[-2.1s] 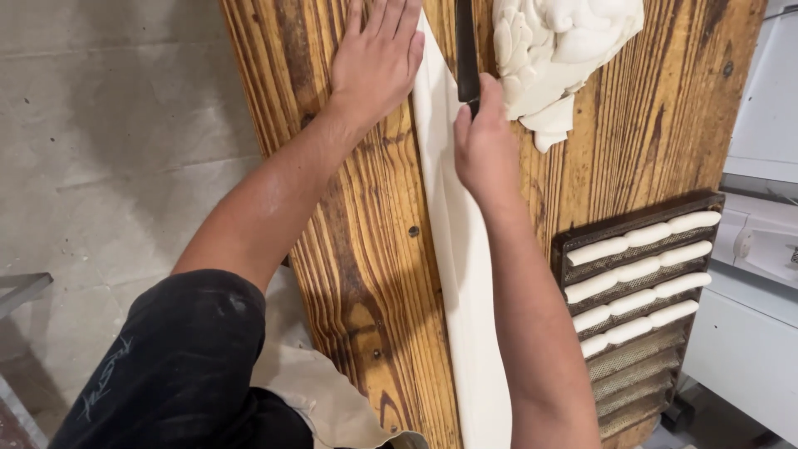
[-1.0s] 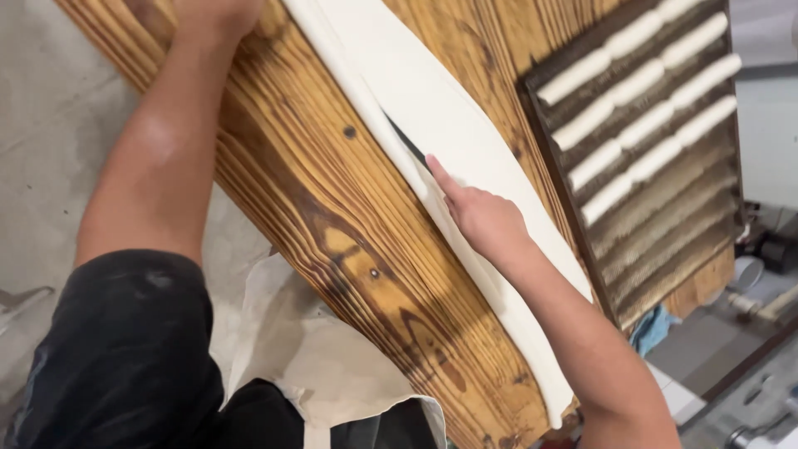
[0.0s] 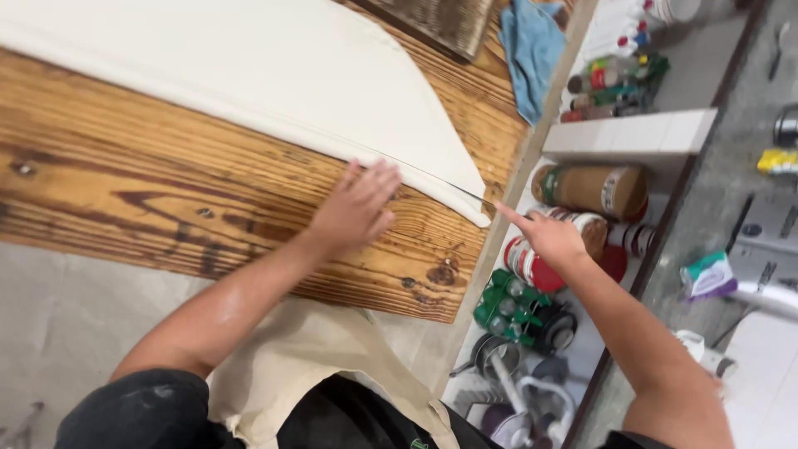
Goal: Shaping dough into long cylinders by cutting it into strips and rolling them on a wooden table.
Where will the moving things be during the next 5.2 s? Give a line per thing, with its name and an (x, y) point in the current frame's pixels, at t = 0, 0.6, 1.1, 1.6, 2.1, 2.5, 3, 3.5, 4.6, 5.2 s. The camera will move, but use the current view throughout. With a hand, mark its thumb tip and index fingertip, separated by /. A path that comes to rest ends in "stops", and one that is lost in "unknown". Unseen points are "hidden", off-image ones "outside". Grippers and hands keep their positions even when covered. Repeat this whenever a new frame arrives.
black kitchen knife: (481, 200) (517, 299) (485, 224) (483, 256) (420, 169) (416, 173) (357, 185) (303, 221) (408, 176) (416, 168)
left hand: (400, 215)/(409, 180) (542, 418)/(548, 399) (454, 239)/(473, 203) (439, 239)/(454, 209) (346, 152)/(308, 103) (352, 147)/(311, 91) (127, 108)/(146, 84) (284, 310)/(309, 298) (243, 237)/(260, 227) (358, 143)/(314, 86)
right hand: (528, 228)/(499, 205) (497, 315)/(523, 301) (464, 249)/(493, 224) (473, 276)/(490, 243) (440, 192)/(439, 176) (440, 197)/(434, 178) (371, 225)/(372, 200) (332, 279)/(329, 246) (426, 199)/(430, 181) (441, 193)/(438, 176)

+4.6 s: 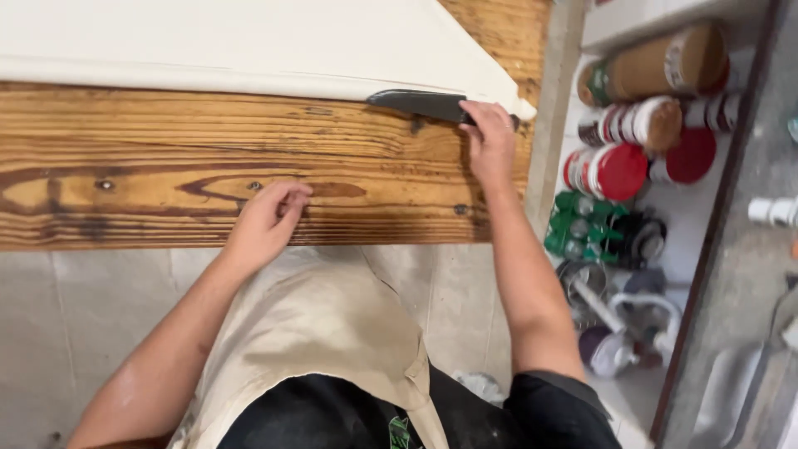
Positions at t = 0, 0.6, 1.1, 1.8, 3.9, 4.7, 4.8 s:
black kitchen knife: (436, 106) (443, 96) (462, 113) (473, 138) (441, 148) (526, 111) (489, 96)
left hand: (302, 205)/(313, 192) (378, 85)/(321, 42) (455, 116)/(485, 85) (447, 110)/(459, 101) unknown
right hand: (461, 125)/(460, 104) (475, 114)/(467, 95) (481, 127)/(467, 115) (510, 147)/(491, 135) (472, 166)/(461, 155) (518, 139)/(541, 128) (500, 124)/(512, 110)

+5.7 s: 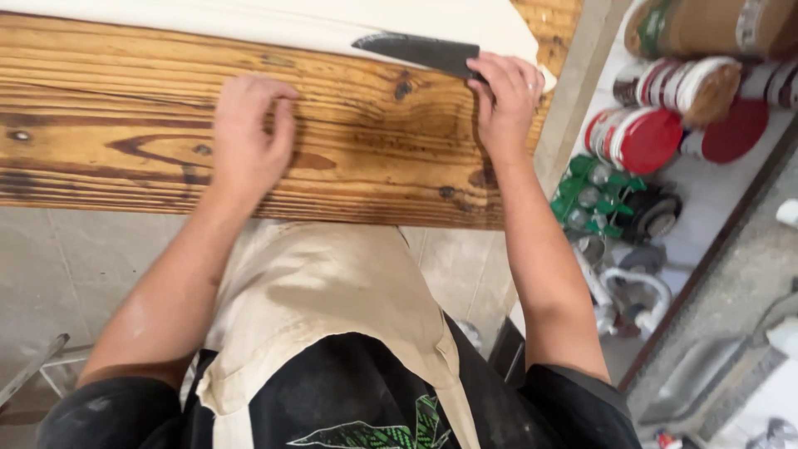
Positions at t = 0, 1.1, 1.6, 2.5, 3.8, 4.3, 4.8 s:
black kitchen knife: (439, 56) (217, 86) (69, 87) outside outside outside outside
white dough strip offcut: hidden hidden outside outside (17, 68) (357, 166) (525, 138)
left hand: (283, 101)/(293, 95) (11, 83)/(53, 72) outside outside outside outside outside
right hand: (474, 74)/(470, 63) (225, 142)/(218, 64) (90, 146)/(61, 75) outside outside (193, 149)/(221, 137) (469, 115)/(526, 62)

